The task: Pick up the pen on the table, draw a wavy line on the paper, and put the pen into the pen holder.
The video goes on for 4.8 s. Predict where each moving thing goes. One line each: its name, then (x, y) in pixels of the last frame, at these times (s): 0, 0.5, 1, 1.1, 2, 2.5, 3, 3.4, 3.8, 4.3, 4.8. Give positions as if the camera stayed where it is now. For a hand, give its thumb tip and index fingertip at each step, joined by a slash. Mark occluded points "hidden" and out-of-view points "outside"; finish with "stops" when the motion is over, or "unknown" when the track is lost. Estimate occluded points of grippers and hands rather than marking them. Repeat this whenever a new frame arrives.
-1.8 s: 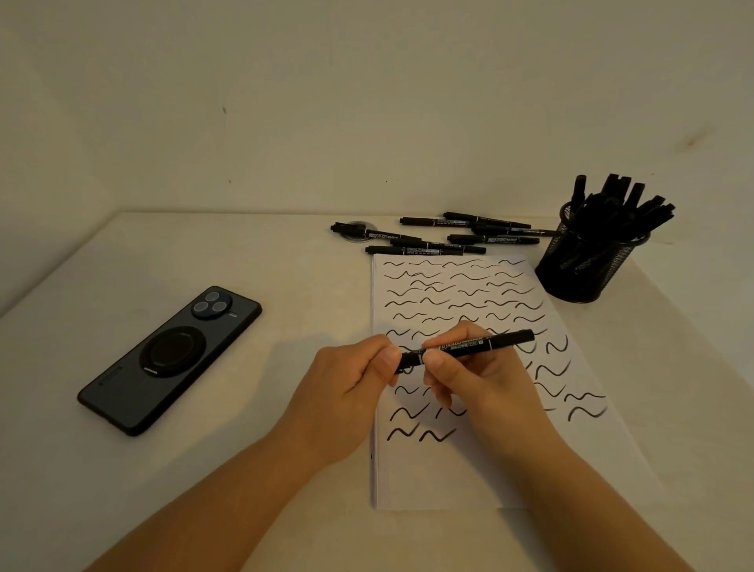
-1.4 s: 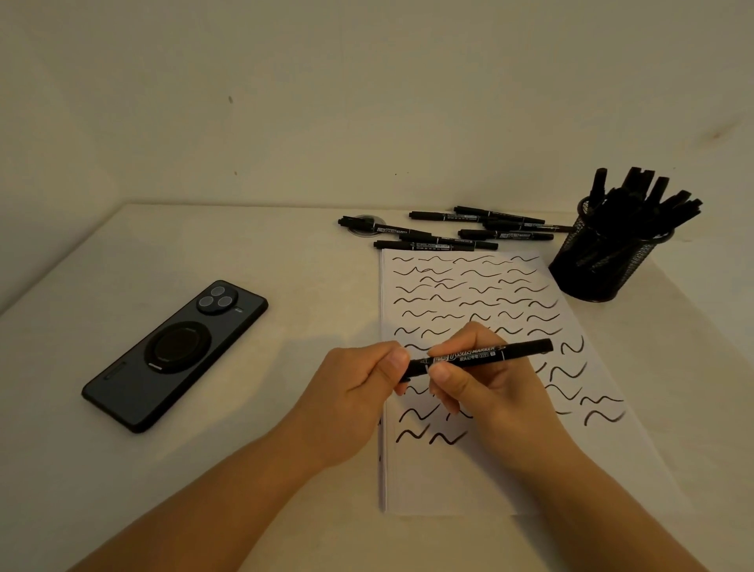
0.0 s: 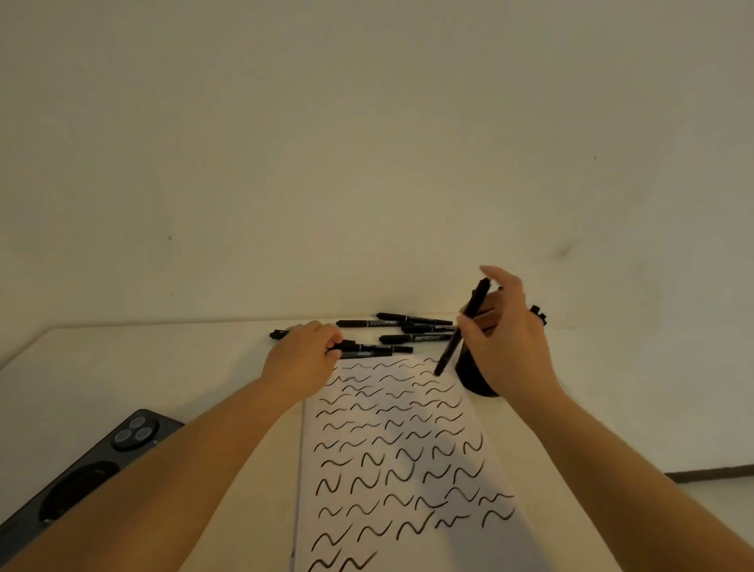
black marker pen: (462, 327) (509, 287) (486, 323) (484, 327) hidden hidden hidden hidden hidden hidden hidden
black marker pen: (353, 354) (354, 355) (347, 348) (346, 349) (429, 426) (479, 499) (476, 516) (488, 517) (518, 466) (451, 467) (408, 472)
left hand: (339, 344)/(341, 334) (334, 350)/(332, 346) (333, 341)/(333, 335) (335, 341)/(335, 335) (376, 463)/(377, 502) (352, 481)/(353, 491) (357, 501)/(369, 507) (353, 497)/(364, 505) (351, 502)/(355, 505) (359, 502)/(357, 513) (352, 499)/(352, 506)
right hand: (456, 314)/(477, 265) (510, 276)/(527, 236) (478, 308)/(474, 291) (478, 310)/(473, 294) (412, 413)/(388, 439) (453, 487)/(444, 512) (438, 508)/(436, 529) (445, 508)/(445, 547) (482, 452)/(476, 472) (422, 456)/(425, 470) (385, 471)/(385, 474)

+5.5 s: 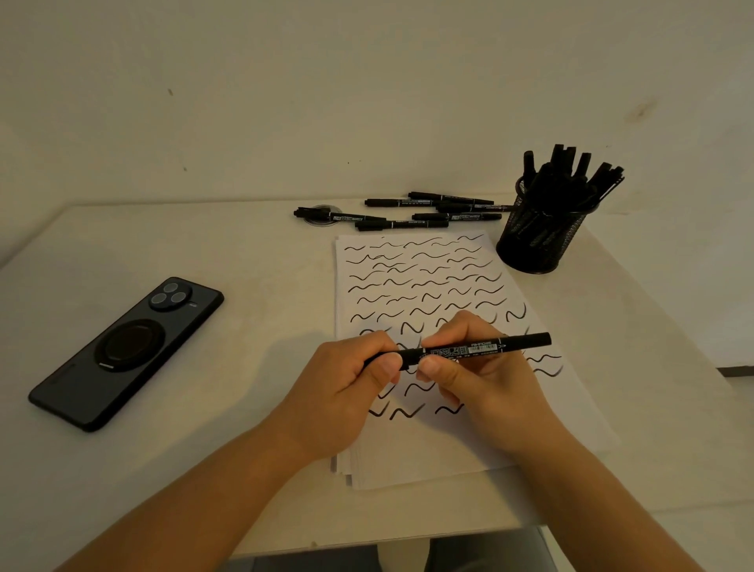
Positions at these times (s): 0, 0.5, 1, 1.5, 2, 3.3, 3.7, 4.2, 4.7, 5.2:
black marker pen: (459, 350) (444, 330) (472, 257) (618, 92) (573, 155) hidden hidden hidden hidden hidden
black marker pen: (402, 224) (402, 224) (402, 224) (402, 224) (410, 229) (517, 310) (604, 337) (589, 375) (619, 334) (537, 298)
left hand: (398, 354)/(400, 381) (397, 329)/(392, 346) (491, 228)/(497, 222) (402, 215)/(401, 207) (392, 224)/(385, 219) (468, 347)/(483, 363) (437, 336)/(437, 341) (447, 351)/(445, 362) (455, 355)/(462, 365) (439, 345)/(453, 346)
right hand: (422, 365)/(426, 354) (465, 320)/(454, 330) (452, 251)/(452, 256) (606, 83)/(654, 30) (578, 137)/(585, 96) (484, 311)/(463, 330) (562, 325)/(557, 345) (540, 375)/(546, 392) (564, 319)/(569, 330) (519, 281)/(509, 294)

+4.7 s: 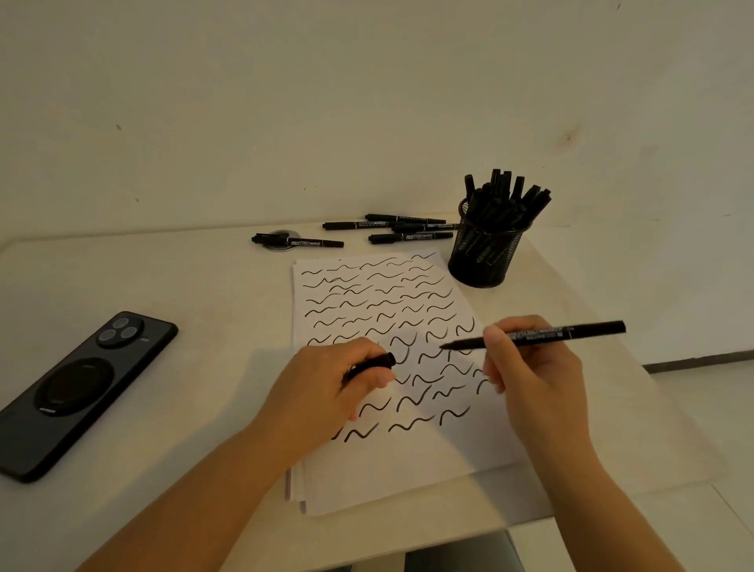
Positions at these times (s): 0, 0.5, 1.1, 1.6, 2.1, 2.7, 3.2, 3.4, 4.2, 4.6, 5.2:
black marker pen: (533, 336) (463, 303) (417, 326) (409, 332) (405, 321) (362, 310) (436, 186) (503, 124) (472, 172) hidden hidden
black marker pen: (297, 242) (297, 242) (297, 242) (297, 242) (297, 242) (297, 242) (297, 242) (297, 242) (306, 225) (332, 202) (451, 297)
left hand: (391, 366)/(396, 375) (377, 357)/(388, 357) (381, 351)/(387, 362) (365, 341)/(370, 369) (360, 326)/(371, 348) (340, 303)/(338, 310) (322, 232)/(327, 217) (302, 240)/(308, 224) (303, 232)/(303, 229) (326, 217)/(327, 214) (416, 323)/(424, 328)
right hand: (485, 326)/(487, 336) (448, 293)/(435, 305) (406, 317)/(407, 326) (390, 338)/(392, 341) (390, 321)/(389, 326) (361, 327)/(364, 305) (429, 194)/(433, 181) (500, 135)/(517, 99) (480, 172)/(477, 121) (472, 194)/(464, 169) (473, 262)/(437, 284)

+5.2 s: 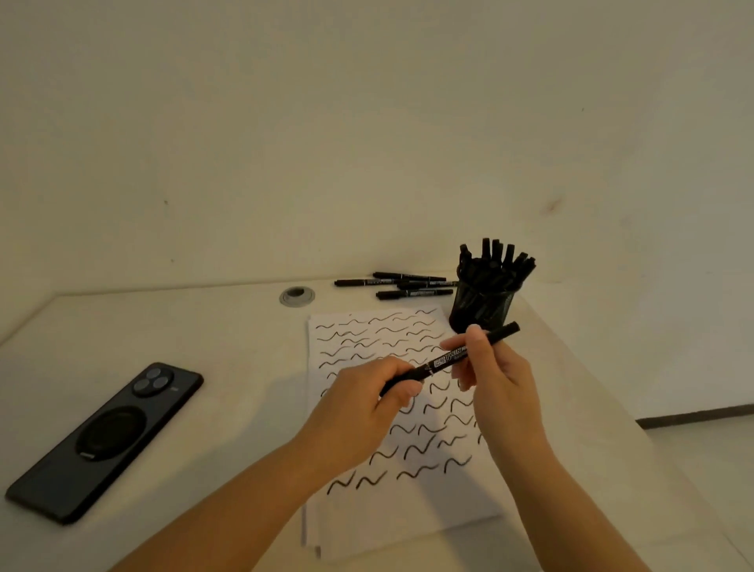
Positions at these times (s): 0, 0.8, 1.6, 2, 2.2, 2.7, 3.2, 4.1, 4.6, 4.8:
black marker pen: (450, 359) (580, 426) (550, 431) (569, 418) (542, 383) (401, 337) (393, 349) (358, 357) (367, 329) (416, 284)
left hand: (421, 377)/(429, 382) (410, 388)/(423, 420) (435, 398)/(441, 413) (437, 398)/(438, 400) (412, 392)/(415, 389) (339, 380)/(338, 375) (344, 385)/(343, 380) (333, 364)/(343, 374) (354, 328)/(353, 322) (415, 285)/(415, 270)
right hand: (469, 325)/(439, 343) (561, 395)/(534, 411) (518, 416)/(518, 437) (532, 402)/(537, 404) (511, 368)/(512, 372) (403, 319)/(398, 327) (396, 334)/(395, 342) (354, 355)/(353, 359) (373, 343)/(369, 335) (407, 305)/(405, 286)

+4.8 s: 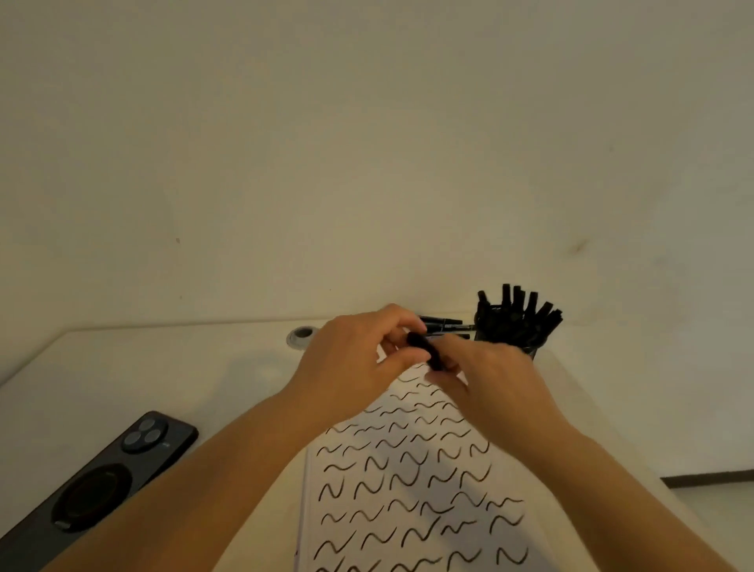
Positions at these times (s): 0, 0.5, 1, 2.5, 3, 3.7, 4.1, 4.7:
black marker pen: (429, 355) (588, 262) (519, 309) hidden hidden hidden hidden hidden
black marker pen: (448, 337) (448, 337) (429, 333) (509, 494) outside (449, 521) (408, 435) (357, 465)
left hand: (428, 347)/(429, 330) (404, 332)/(401, 323) (410, 334)/(405, 328) (317, 554)/outside (314, 489)/(333, 515) (314, 497)/(330, 516) (313, 489)/(323, 499) (313, 492)/(323, 495)
right hand: (419, 365)/(418, 343) (577, 257)/(631, 206) (517, 293)/(512, 289) (479, 471)/(448, 499) outside (397, 502)/(399, 512) (402, 408)/(380, 427) (360, 443)/(358, 461)

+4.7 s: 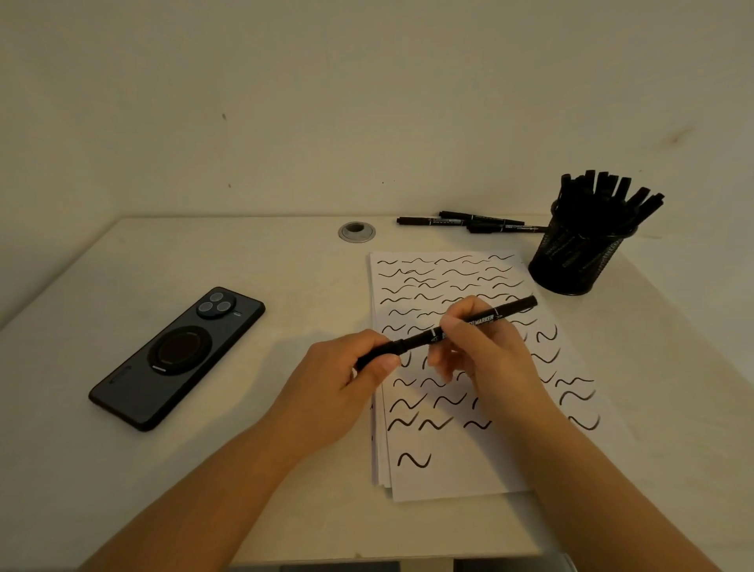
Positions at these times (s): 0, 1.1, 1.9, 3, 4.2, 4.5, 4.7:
black marker pen: (447, 330) (398, 309) (728, 136) (623, 206) hidden hidden hidden
black marker pen: (510, 229) (510, 229) (510, 229) (499, 216) (677, 337) (549, 408) (533, 418)
left hand: (399, 354)/(405, 360) (376, 268)/(374, 279) (474, 228)/(469, 221) (470, 214)/(462, 211) (403, 420)/(390, 407) (425, 388)/(426, 388) (424, 387)/(422, 391)
right hand: (439, 318)/(441, 332) (414, 337)/(410, 329) (726, 123)/outside (650, 202)/(626, 183) (605, 320)/(568, 332) (493, 401)/(481, 417) (479, 419)/(485, 429)

